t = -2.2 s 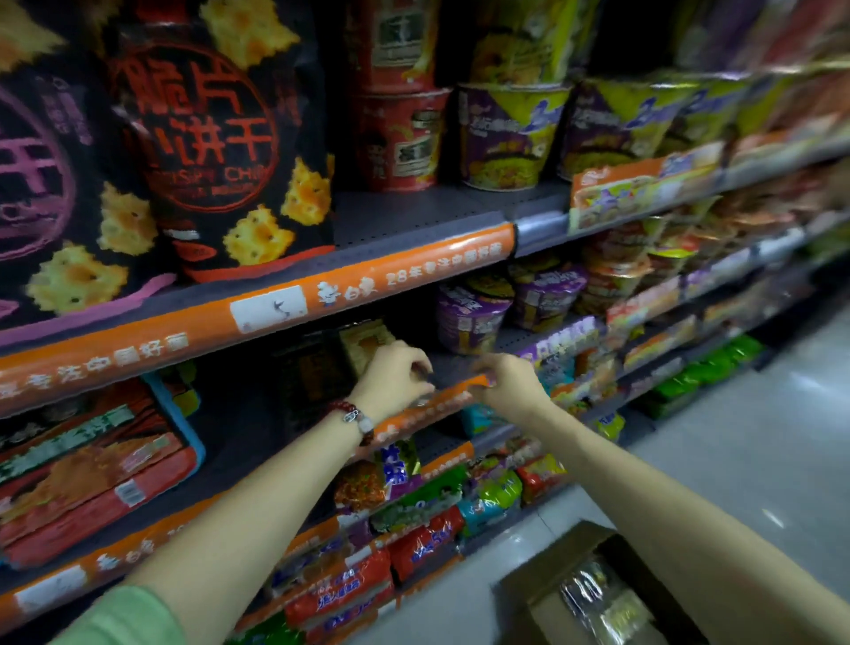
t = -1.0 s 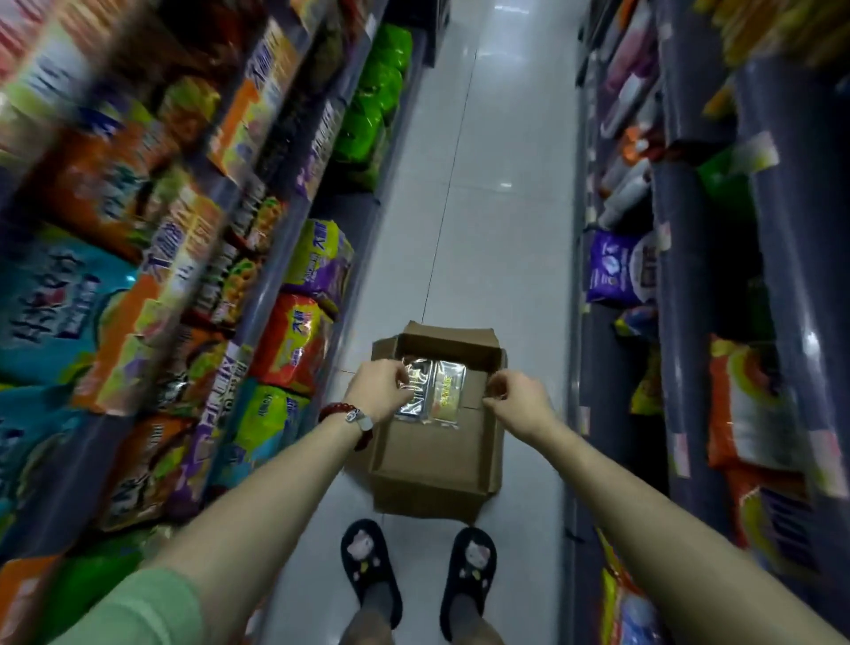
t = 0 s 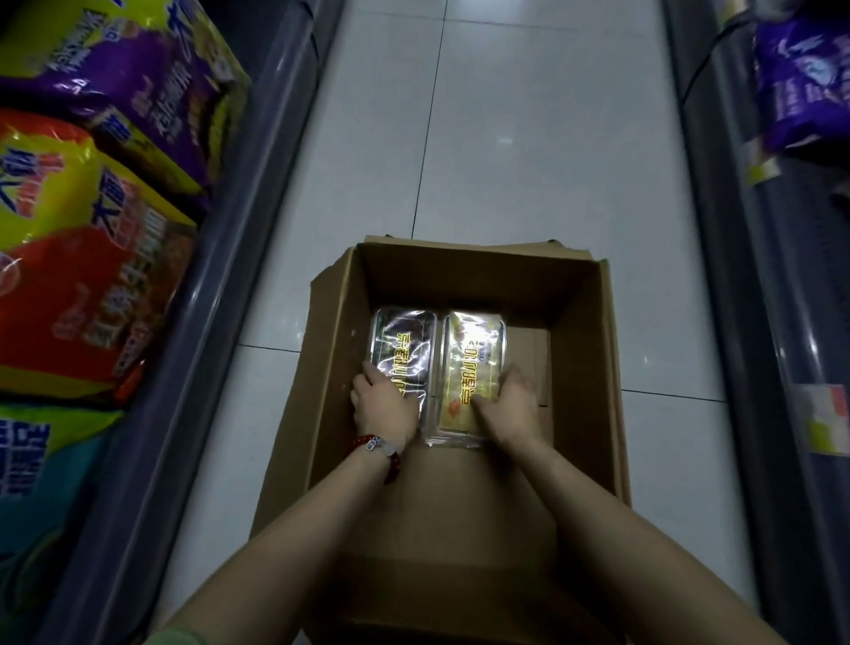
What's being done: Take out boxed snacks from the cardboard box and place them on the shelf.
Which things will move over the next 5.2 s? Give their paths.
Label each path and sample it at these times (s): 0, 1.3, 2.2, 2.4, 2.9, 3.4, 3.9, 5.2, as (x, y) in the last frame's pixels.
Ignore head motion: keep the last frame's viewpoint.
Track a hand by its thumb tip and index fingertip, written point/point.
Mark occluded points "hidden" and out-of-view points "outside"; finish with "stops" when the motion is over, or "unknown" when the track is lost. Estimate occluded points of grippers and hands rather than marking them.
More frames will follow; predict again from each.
clear box of dark snacks: (402, 366) (402, 391) hidden hidden hidden hidden hidden hidden
clear box of yellow snacks: (470, 374) (520, 382) hidden hidden hidden hidden hidden hidden
left hand: (414, 392)/(361, 360) (402, 414)/(362, 369) unknown
right hand: (472, 397)/(499, 372) (534, 397)/(561, 361) unknown

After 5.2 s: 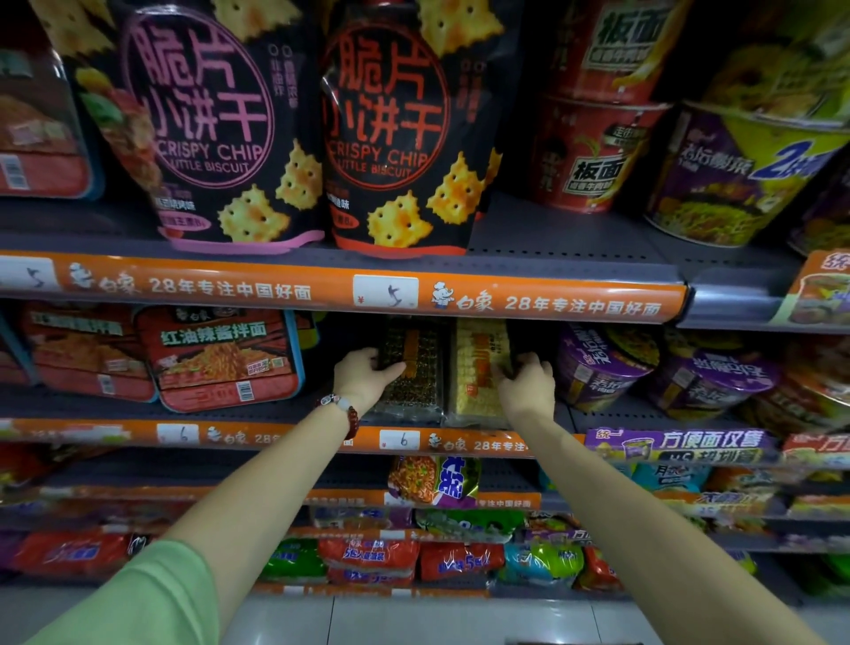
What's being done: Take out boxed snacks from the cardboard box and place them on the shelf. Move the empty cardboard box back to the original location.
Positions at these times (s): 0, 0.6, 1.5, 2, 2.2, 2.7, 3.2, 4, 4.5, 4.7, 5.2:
left hand: (403, 361)/(378, 353) (434, 389)/(432, 365) outside outside outside outside outside outside outside outside outside
right hand: (495, 364)/(518, 358) (482, 400)/(481, 376) outside outside outside outside outside outside outside outside outside

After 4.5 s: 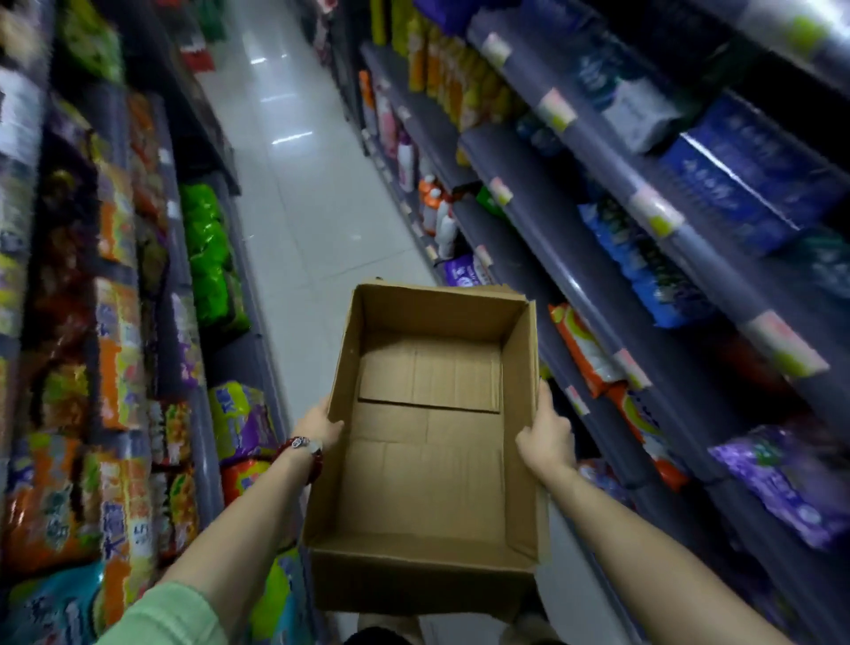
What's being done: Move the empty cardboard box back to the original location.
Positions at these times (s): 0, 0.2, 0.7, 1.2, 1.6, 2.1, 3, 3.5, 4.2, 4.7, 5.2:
open brown cardboard box: (429, 443) (436, 455) (516, 556) outside outside outside outside outside hidden hidden hidden
left hand: (342, 418)/(332, 398) (350, 416)/(350, 394) (459, 486)/(464, 468) (592, 564)/(600, 545) outside outside outside unknown
right hand: (533, 430)/(549, 378) (549, 479)/(578, 427) outside outside outside outside outside unknown

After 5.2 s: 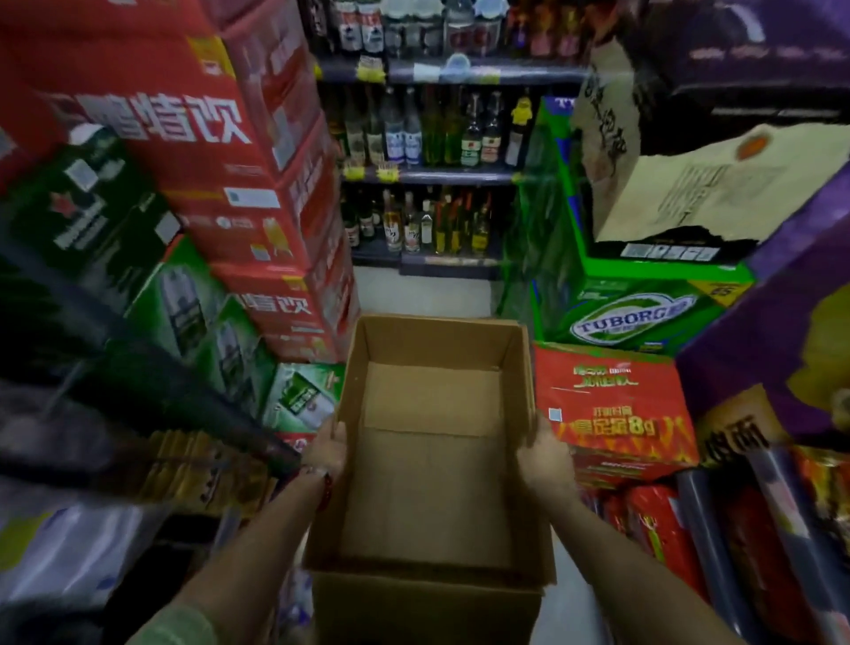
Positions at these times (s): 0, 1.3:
left hand: (345, 425)/(329, 432) (381, 441)/(381, 427)
right hand: (520, 445)/(531, 414) (469, 441)/(471, 434)

